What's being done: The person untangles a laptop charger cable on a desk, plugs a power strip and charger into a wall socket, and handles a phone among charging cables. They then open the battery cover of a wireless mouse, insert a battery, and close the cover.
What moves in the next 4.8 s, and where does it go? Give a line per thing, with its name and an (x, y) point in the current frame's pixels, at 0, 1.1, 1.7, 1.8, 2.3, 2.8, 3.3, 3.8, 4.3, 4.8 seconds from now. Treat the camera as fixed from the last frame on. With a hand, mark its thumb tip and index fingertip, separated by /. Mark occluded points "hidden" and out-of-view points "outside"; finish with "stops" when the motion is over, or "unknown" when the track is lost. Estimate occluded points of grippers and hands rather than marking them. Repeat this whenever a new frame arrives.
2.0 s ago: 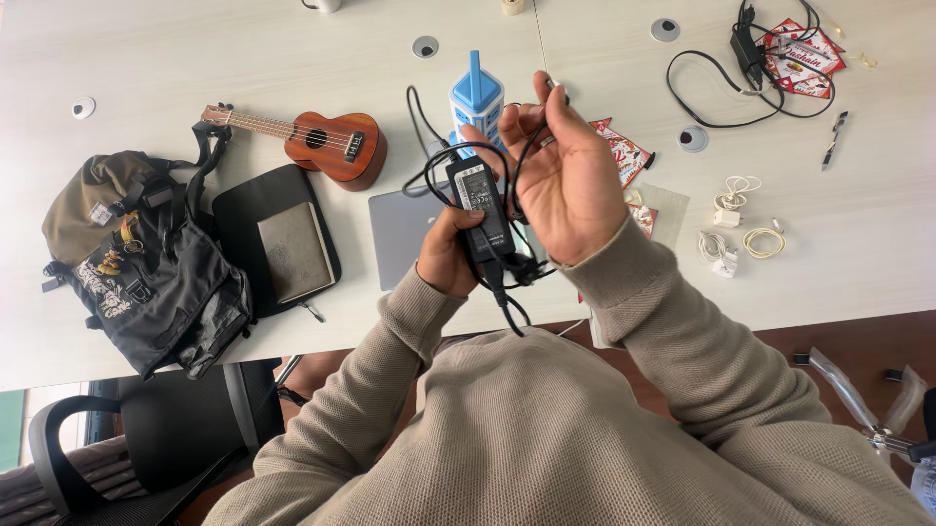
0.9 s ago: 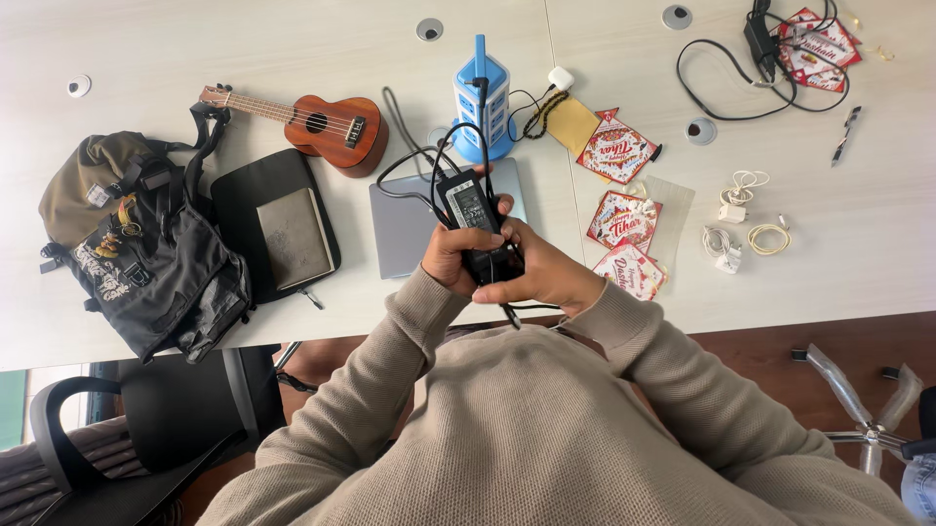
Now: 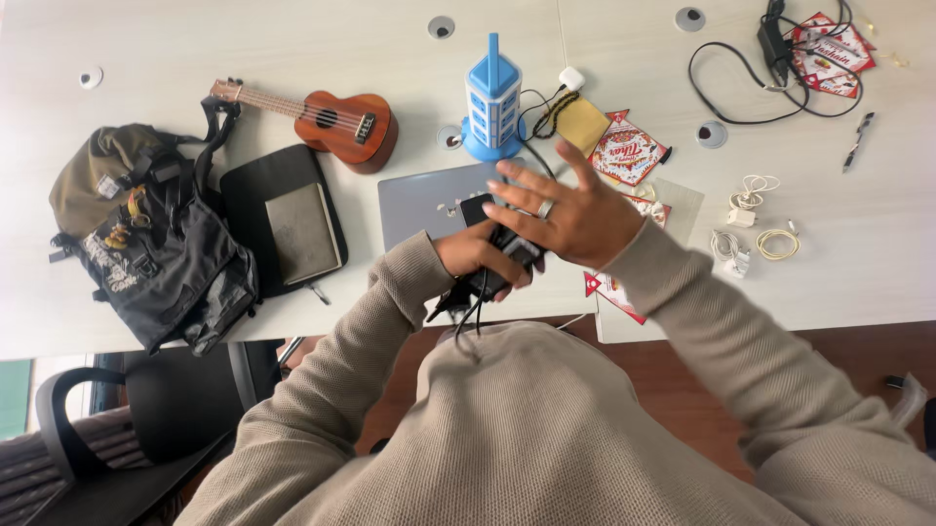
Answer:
black laptop charger with cable: (505, 251) (492, 196) (526, 189) (530, 190) (512, 206) (516, 231) (483, 268) (480, 269) (530, 230) (531, 215)
left hand: (519, 281)/(531, 269) (503, 171)/(518, 159) (528, 192)/(524, 197) (524, 212)/(498, 214) (517, 211)/(505, 194) (513, 225)/(499, 212) (454, 205)/(478, 204) (453, 206)/(483, 214) (487, 231)/(499, 243) (548, 227)/(554, 230)
right hand: (525, 220)/(497, 202) (496, 253)/(502, 198) (518, 248)/(539, 178) (517, 248)/(549, 171) (528, 243)/(528, 195) (503, 287)/(513, 229) (493, 321)/(481, 284) (489, 313)/(479, 291) (525, 268)/(538, 231) (532, 301)/(556, 235)

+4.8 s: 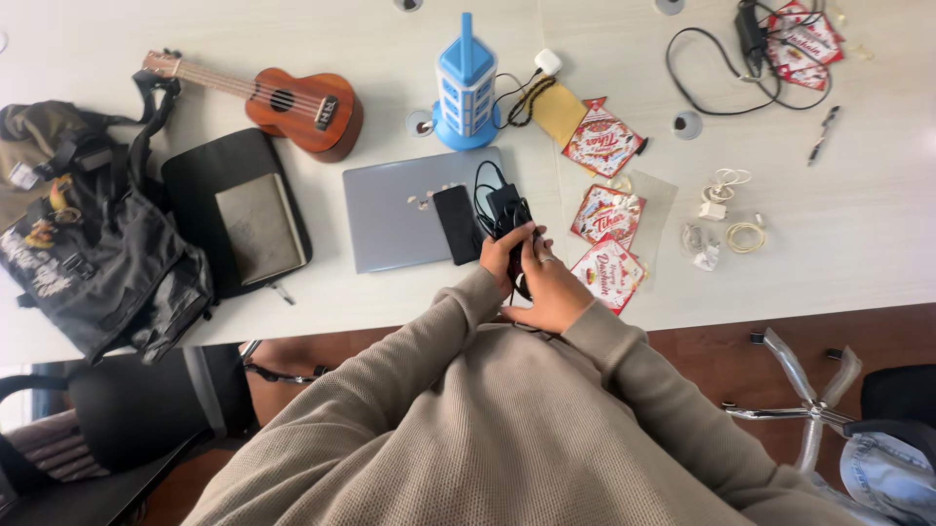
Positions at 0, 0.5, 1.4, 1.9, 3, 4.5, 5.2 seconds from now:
black laptop charger with cable: (507, 216) (552, 210) (562, 186) stops
gray laptop: (420, 209) (420, 209) (420, 209) (420, 209) (420, 209) (484, 179) (454, 170)
black smartphone: (458, 224) (458, 224) (458, 224) (458, 224) (450, 194) (622, 221) (611, 225)
left hand: (525, 229)/(531, 230) (558, 214)/(553, 218) (561, 190)/(519, 187) (498, 178)/(494, 185) (496, 180)/(496, 171) (392, 239)/(341, 228) (381, 233)/(339, 224)
right hand: (509, 306)/(534, 237) (542, 239)/(579, 193) (551, 210)/(590, 176) (543, 197)/(590, 177) (450, 254)/(468, 217) (600, 249)/(635, 230) (508, 237)/(508, 222)

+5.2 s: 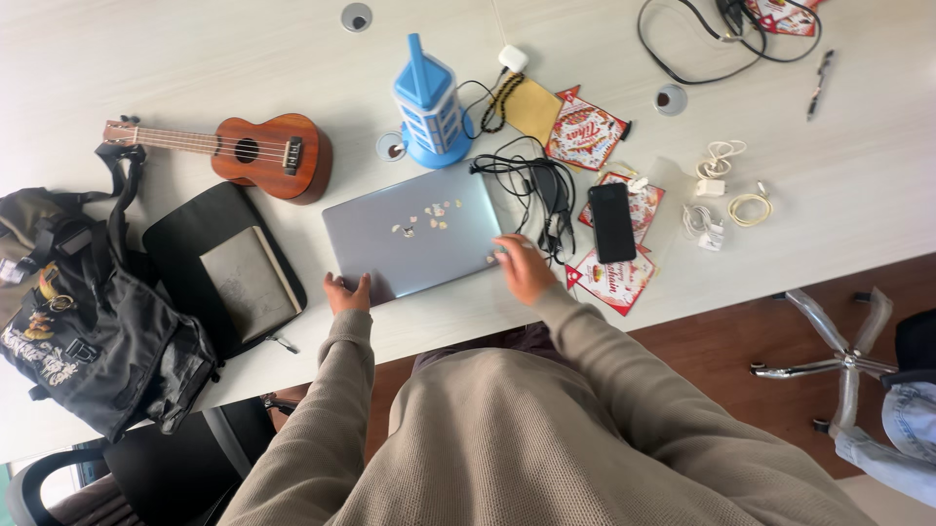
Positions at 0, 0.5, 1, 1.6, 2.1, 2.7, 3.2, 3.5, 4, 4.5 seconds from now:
gray laptop: (414, 234) (412, 235) (417, 255) (441, 265) (485, 290) (490, 302) (452, 258) (441, 241) (416, 278) (406, 273)
left hand: (369, 270)/(326, 266) (353, 267)/(327, 271) (361, 293)/(341, 289) (398, 362)/(361, 318) (444, 434)/(420, 353) (441, 438)/(434, 377) (360, 369)/(361, 319) (325, 301)/(328, 285) (357, 314)/(340, 313) (349, 303)/(314, 296)
right hand: (498, 256)/(496, 240) (453, 230)/(489, 200) (462, 227)/(480, 237) (479, 235)/(459, 248) (489, 267)/(462, 268) (494, 271)/(467, 270) (527, 238)/(513, 245) (559, 241)/(556, 232) (487, 287)/(492, 254) (475, 276)/(483, 251)

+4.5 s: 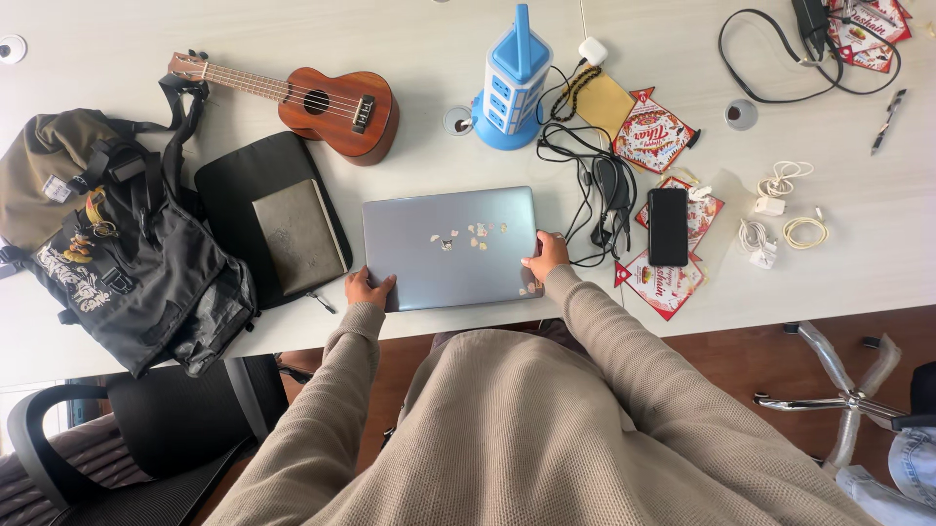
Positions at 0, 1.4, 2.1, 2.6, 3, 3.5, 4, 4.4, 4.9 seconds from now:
gray laptop: (452, 248) (452, 234) (454, 236) (467, 232) (480, 216) stops
blue and white tower power strip: (513, 85) (513, 85) (513, 85) (513, 85) (513, 85) (513, 85) (513, 85) (513, 85) (530, 60)
left hand: (400, 268)/(364, 257) (401, 265)/(370, 251) (448, 240)/(402, 207) (547, 217)/(518, 181) (598, 210)/(574, 173) (602, 150)/(598, 126) (594, 119)/(600, 107) (588, 109)/(590, 92) outside
right hand: (523, 261)/(534, 236) (524, 248)/(540, 218) (533, 251)/(527, 235) (674, 203)/(667, 196) (686, 143)/(680, 141) (638, 89)/(632, 81) (608, 53)/(588, 38) (585, 50)/(580, 31) (564, 91)/(558, 58)

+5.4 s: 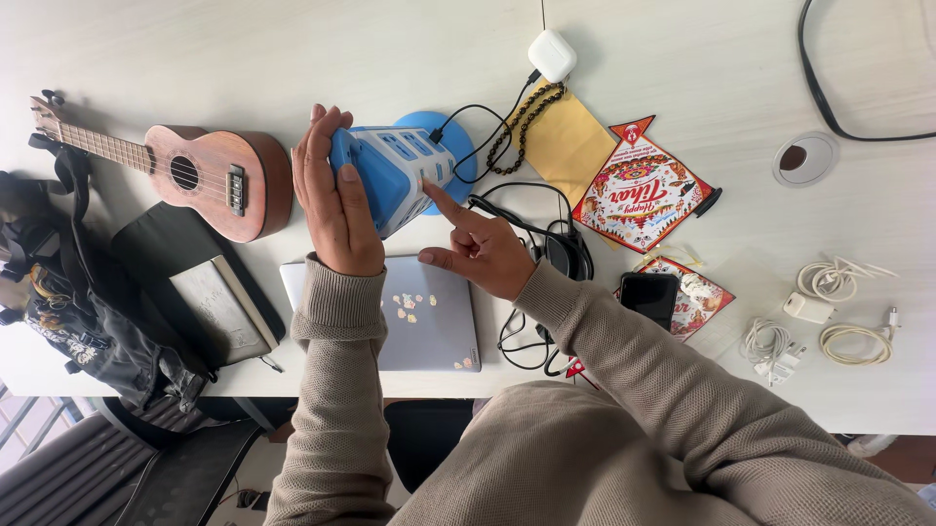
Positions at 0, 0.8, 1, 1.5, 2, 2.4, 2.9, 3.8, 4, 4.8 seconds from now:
white earbuds case: (551, 56) (551, 56) (551, 56) (548, 60) (590, 162) (571, 277) (567, 312) (639, 263) (669, 209) (633, 174)
short black USB cable: (486, 118) (486, 118) (486, 118) (486, 118) (486, 118) (505, 140) stops
dark bead bracelet: (522, 127) (522, 127) (522, 127) (516, 131) (537, 185) (561, 246) (607, 364) hidden hidden hidden
left hand: (341, 167)/(331, 116) (341, 167)/(331, 111) (339, 166)/(333, 113) (338, 166)/(332, 113) (376, 216)/(341, 186) (544, 300)/(549, 282) (540, 346)/(533, 331) (513, 333)/(505, 331) (510, 332)/(503, 327) (506, 323)/(504, 313)
right hand: (424, 260)/(427, 181) (499, 189)/(495, 169) (550, 113)/(549, 83) (542, 87)/(554, 25) (580, 193)/(589, 126) (564, 328)/(584, 245) (561, 374)/(580, 295) (621, 324)/(666, 245) (651, 255)/(693, 189) (627, 207)/(644, 161)

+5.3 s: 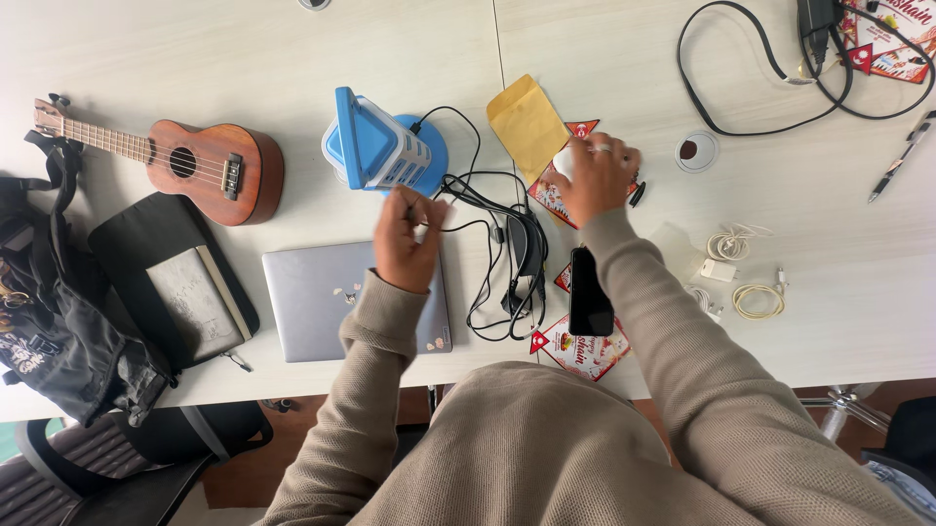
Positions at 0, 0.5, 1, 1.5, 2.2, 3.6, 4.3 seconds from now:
short black USB cable: (474, 153) (436, 160) (401, 199) (407, 197) (428, 173) (513, 280) (501, 289)
left hand: (447, 206)/(423, 210) (384, 109)/(338, 83) (391, 115)/(347, 89) (383, 110)/(351, 85) (357, 91)/(351, 93) (500, 318)/(529, 327) (443, 299)/(466, 301)
right hand: (543, 178)/(572, 141) (426, 110)/(441, 93) (407, 121)/(422, 130) (423, 102)/(430, 118) (536, 113)/(530, 121) (540, 363)/(543, 348) (550, 385)/(542, 378)

